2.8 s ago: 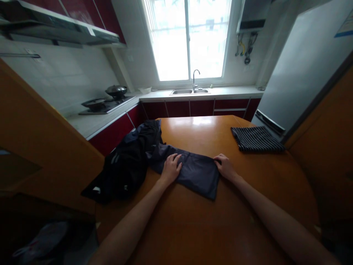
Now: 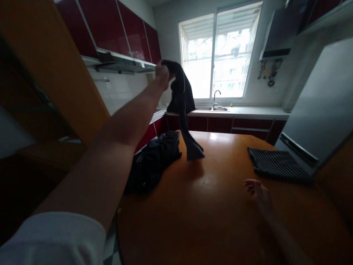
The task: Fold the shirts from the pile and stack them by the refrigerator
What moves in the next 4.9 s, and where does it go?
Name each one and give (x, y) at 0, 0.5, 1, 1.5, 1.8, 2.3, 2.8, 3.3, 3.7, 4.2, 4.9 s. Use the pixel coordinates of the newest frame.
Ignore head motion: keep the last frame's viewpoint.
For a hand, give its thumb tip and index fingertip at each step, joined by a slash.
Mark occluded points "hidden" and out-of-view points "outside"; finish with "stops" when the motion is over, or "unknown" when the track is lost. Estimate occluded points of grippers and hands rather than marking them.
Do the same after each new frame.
dark gray pants with white piping: (183, 103) (162, 136) (158, 153) (160, 155) stops
black shirt with white stripes: (277, 164) (277, 164) (277, 164) (275, 160) (269, 165) (208, 191) (224, 180) (217, 178) (219, 181) (227, 180) (221, 189)
left hand: (168, 80)/(179, 89) (152, 141)/(159, 138) (153, 177)/(157, 169) (181, 175)/(185, 174) (187, 177)/(190, 177) (184, 175)/(187, 165) (202, 192)/(204, 180) (199, 144)/(202, 141) (219, 174)/(221, 174) (257, 222)/(263, 223) (233, 191)/(233, 187)
right hand: (257, 181)/(246, 184) (245, 185)/(236, 189) (233, 187)/(231, 192) (259, 171)/(262, 168) (253, 175)/(250, 177) (259, 171)/(256, 173) (251, 177)/(248, 175) (229, 188)/(227, 190) (247, 174)/(243, 178) (290, 171)/(283, 168) (278, 171)/(271, 169)

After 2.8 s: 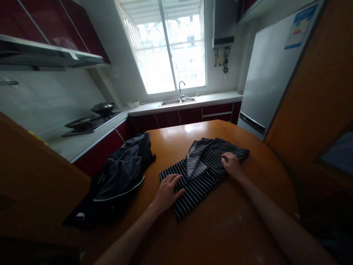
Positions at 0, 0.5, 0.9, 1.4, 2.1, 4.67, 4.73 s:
black shirt with white stripes: (201, 169) (195, 170) (198, 171) (204, 169) (202, 179) (129, 137) (132, 151)
left hand: (183, 189)/(183, 177) (171, 142)/(174, 137) (196, 165)/(198, 164) (231, 199)/(236, 197) (211, 177)/(210, 173) (81, 161)/(90, 158) (86, 184)/(93, 180)
right hand: (223, 158)/(221, 157) (207, 175)/(205, 177) (219, 157)/(217, 162) (249, 145)/(243, 144) (240, 147)/(236, 147) (230, 157)/(227, 158) (229, 158)/(226, 159)

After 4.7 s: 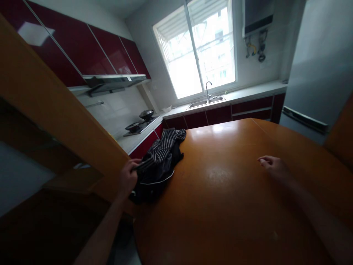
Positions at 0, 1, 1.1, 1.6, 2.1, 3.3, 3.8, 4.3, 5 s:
black shirt with white stripes: (164, 147) (159, 153) (159, 153) (159, 153) (159, 153) (159, 153) (158, 152) (158, 153) (172, 157)
left hand: (135, 169)/(139, 167) (175, 183)/(172, 172) (190, 185)/(190, 173) (219, 171)/(221, 162) (220, 172)/(221, 162) (201, 155)/(203, 153) (169, 156)/(166, 153) (172, 154)/(174, 149) (208, 167)/(214, 164)
right hand: (261, 161)/(258, 162) (244, 169)/(241, 167) (239, 171)/(238, 165) (220, 169)/(221, 161) (221, 169)/(220, 161) (223, 170)/(222, 164) (223, 171)/(222, 164) (223, 170)/(222, 164) (223, 164)/(222, 158)

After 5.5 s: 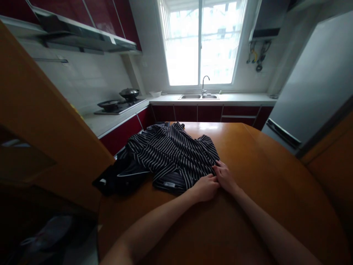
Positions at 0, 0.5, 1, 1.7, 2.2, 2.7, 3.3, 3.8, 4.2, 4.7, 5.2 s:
black shirt with white stripes: (174, 153) (181, 153) (201, 155) (222, 160) (221, 174) (220, 176) (220, 175) (223, 181) (217, 209) (209, 204) (205, 194)
left hand: (217, 189)/(220, 188) (220, 190)/(223, 189) (219, 184)/(225, 182) (218, 195)/(222, 194) (228, 213)/(232, 213) (213, 201)/(218, 188) (202, 236)/(211, 218) (186, 213)/(191, 219) outside (182, 153)/(182, 151) unknown
right hand: (215, 166)/(211, 167) (224, 167)/(227, 161) (261, 168)/(268, 166) (277, 168)/(271, 164) (270, 170)/(263, 166) (250, 173)/(249, 164) (265, 200)/(260, 195) (270, 251)/(271, 251) outside (232, 165)/(230, 166) (214, 146)/(216, 143)

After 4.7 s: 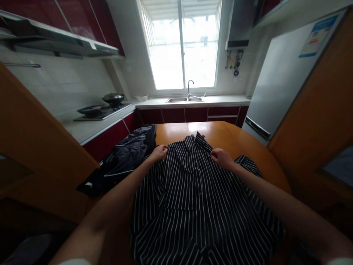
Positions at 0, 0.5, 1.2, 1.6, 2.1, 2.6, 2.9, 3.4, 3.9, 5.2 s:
black shirt with white stripes: (196, 194) (192, 188) (198, 187) (199, 188) (196, 188) (197, 188) (197, 189) (197, 183) (197, 183) (197, 186)
right hand: (212, 156)/(210, 157) (197, 143)/(199, 140) (220, 137)/(219, 136) (217, 137)/(217, 135) (215, 137)/(216, 137) (219, 139)/(221, 139) (221, 133)/(221, 133) (220, 132)/(221, 133) (205, 136)/(205, 132) (199, 138)/(203, 139)

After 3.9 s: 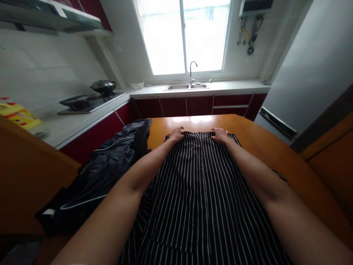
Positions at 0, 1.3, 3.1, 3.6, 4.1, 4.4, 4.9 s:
left hand: (184, 136)/(184, 130) (192, 138)/(187, 139) (167, 131)/(165, 130) (164, 142)/(164, 141) (193, 135)/(194, 134) (201, 139)/(201, 137) (170, 137)/(172, 137)
right hand: (211, 137)/(211, 131) (204, 139)/(210, 140) (239, 132)/(237, 131) (239, 141)/(241, 141) (215, 133)/(216, 130) (209, 136)/(211, 133) (214, 145)/(210, 142)

